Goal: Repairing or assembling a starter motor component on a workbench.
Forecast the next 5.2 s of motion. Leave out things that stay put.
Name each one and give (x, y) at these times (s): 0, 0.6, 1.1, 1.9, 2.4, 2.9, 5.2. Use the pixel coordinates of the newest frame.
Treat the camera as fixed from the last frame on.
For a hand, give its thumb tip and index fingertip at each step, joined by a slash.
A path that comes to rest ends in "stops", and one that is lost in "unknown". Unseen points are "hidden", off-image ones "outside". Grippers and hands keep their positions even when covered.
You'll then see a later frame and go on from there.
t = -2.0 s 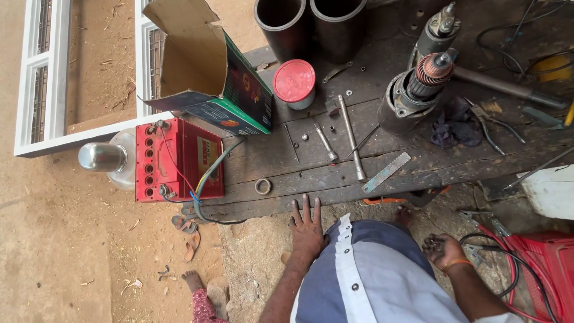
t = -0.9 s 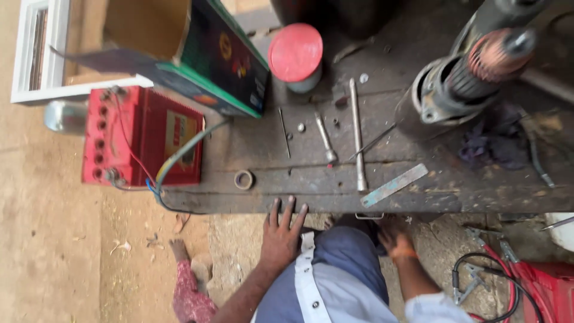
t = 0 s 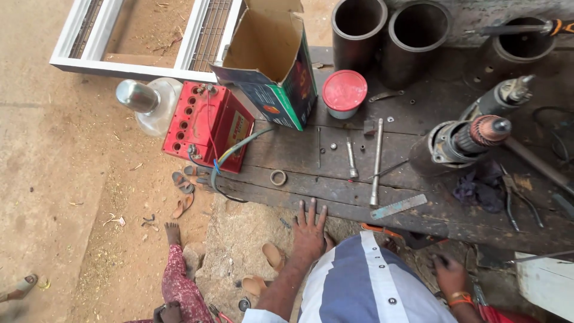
left hand: (321, 236)/(325, 205) (323, 240)/(321, 205) (327, 241)/(320, 205) (330, 236)/(322, 197) (328, 232)/(316, 197) (342, 231)/(328, 199) unknown
right hand: (436, 258)/(432, 255) (431, 219)/(426, 213) (435, 215)/(431, 211) (435, 212)/(432, 207) (441, 217)/(437, 209) (439, 217)/(437, 212) (427, 246)/(443, 224)

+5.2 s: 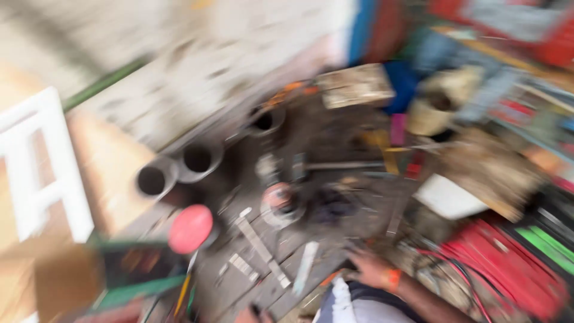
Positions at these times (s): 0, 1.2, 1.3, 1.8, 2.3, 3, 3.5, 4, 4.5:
copper-wound motor armature: (279, 197) (279, 197) (279, 197) (279, 197) (279, 197) (288, 198) stops
right hand: (350, 278)/(344, 250) (357, 271)/(355, 247) (358, 268)/(357, 249) (355, 261)/(357, 246) (348, 230)/(347, 221) (287, 182)/(287, 176) (296, 185)/(295, 178) (311, 198)/(296, 191) (330, 188)/(318, 185)

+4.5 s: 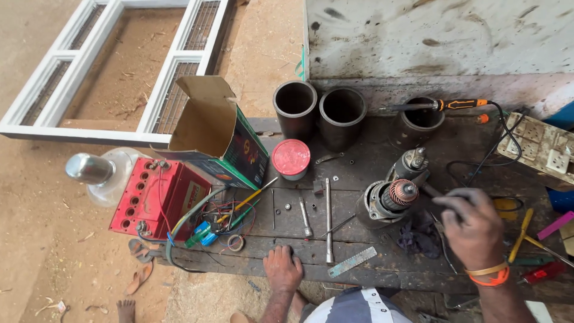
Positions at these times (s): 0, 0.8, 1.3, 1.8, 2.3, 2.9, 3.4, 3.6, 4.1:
copper-wound motor armature: (400, 194) (400, 194) (400, 194) (400, 194) (394, 189) (386, 186) (385, 186) (394, 185) (394, 185)
left hand: (295, 258)/(289, 251) (294, 257)/(289, 251) (294, 254)/(288, 247) (318, 242)/(309, 231) (399, 202)/(371, 177) (391, 194)/(362, 168) (396, 197)/(366, 164) (401, 203)/(372, 161) (397, 201)/(371, 162)
right hand: (443, 213)/(434, 201) (405, 230)/(401, 220) (400, 257)/(402, 252) (400, 259)/(402, 254) (395, 266)/(395, 261) (392, 266)/(389, 261) stops

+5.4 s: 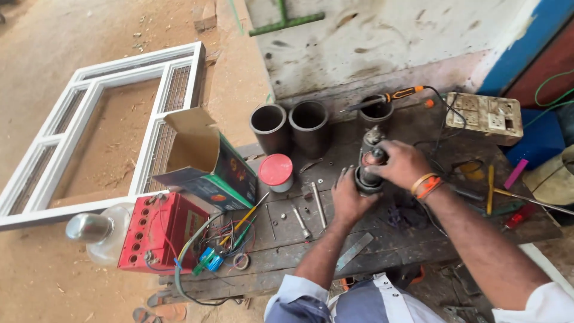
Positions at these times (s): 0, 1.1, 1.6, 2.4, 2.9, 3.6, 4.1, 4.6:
left hand: (379, 196)/(352, 167) (382, 197)/(357, 170) (381, 201)/(355, 171) (378, 199)/(353, 170) (379, 198)/(353, 167) (383, 196)/(352, 167) (378, 194)/(355, 164) (359, 217)/(337, 193)
right hand: (367, 170)/(379, 149) (380, 165)/(377, 147) (373, 179)/(374, 159) (369, 181)/(372, 160) (386, 171)/(397, 150) (406, 271)/(409, 273) (399, 266)/(403, 268) (399, 262)/(400, 262)

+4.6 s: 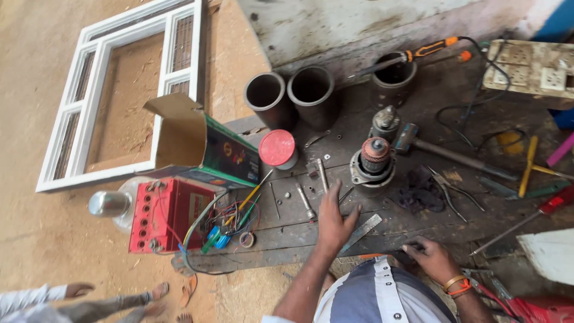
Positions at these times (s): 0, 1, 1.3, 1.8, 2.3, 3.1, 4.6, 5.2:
dark purple rag: (419, 191) (419, 191) (419, 191) (419, 191) (419, 191) (419, 191) (419, 194) (368, 214)
left hand: (360, 209)/(336, 181) (322, 276)/(310, 254) (323, 276)/(311, 255) (323, 276)/(311, 256) (321, 275)/(310, 254) (318, 275)/(307, 255) (318, 270)/(309, 251) (370, 227)/(365, 204)
right hand: (405, 248)/(407, 246) (380, 126)/(400, 124) (390, 124)/(404, 127) (387, 131)/(395, 123) (386, 128)/(398, 121) (383, 129)/(384, 115) (420, 198)/(423, 188) (372, 208)/(362, 207)

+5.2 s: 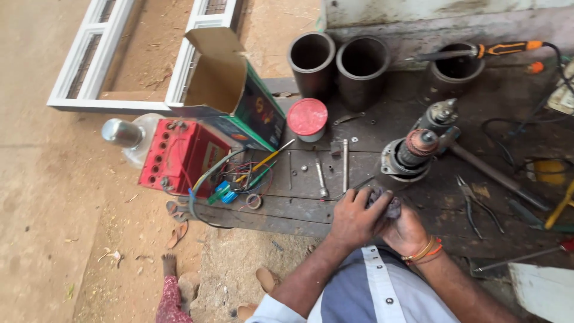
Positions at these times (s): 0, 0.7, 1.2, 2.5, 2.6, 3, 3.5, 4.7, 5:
dark purple rag: (386, 204) (347, 216) (327, 215) (352, 194) (341, 184) (349, 197) (307, 190) (338, 201) (321, 200)
left hand: (387, 217)/(388, 193) (350, 206)/(343, 206) (318, 200)/(316, 193) (347, 187)/(350, 177) (336, 175)/(343, 170) (352, 192)/(347, 172) (299, 183)/(305, 173) (339, 196)/(339, 209) (324, 187)/(331, 199)
right hand: (390, 199)/(379, 196) (378, 190)/(336, 208) (377, 195)/(326, 215) (395, 212)/(356, 176) (388, 218)/(347, 183) (360, 194)/(338, 152) (391, 189)/(331, 191) (344, 253)/(346, 187) (357, 254)/(353, 188)

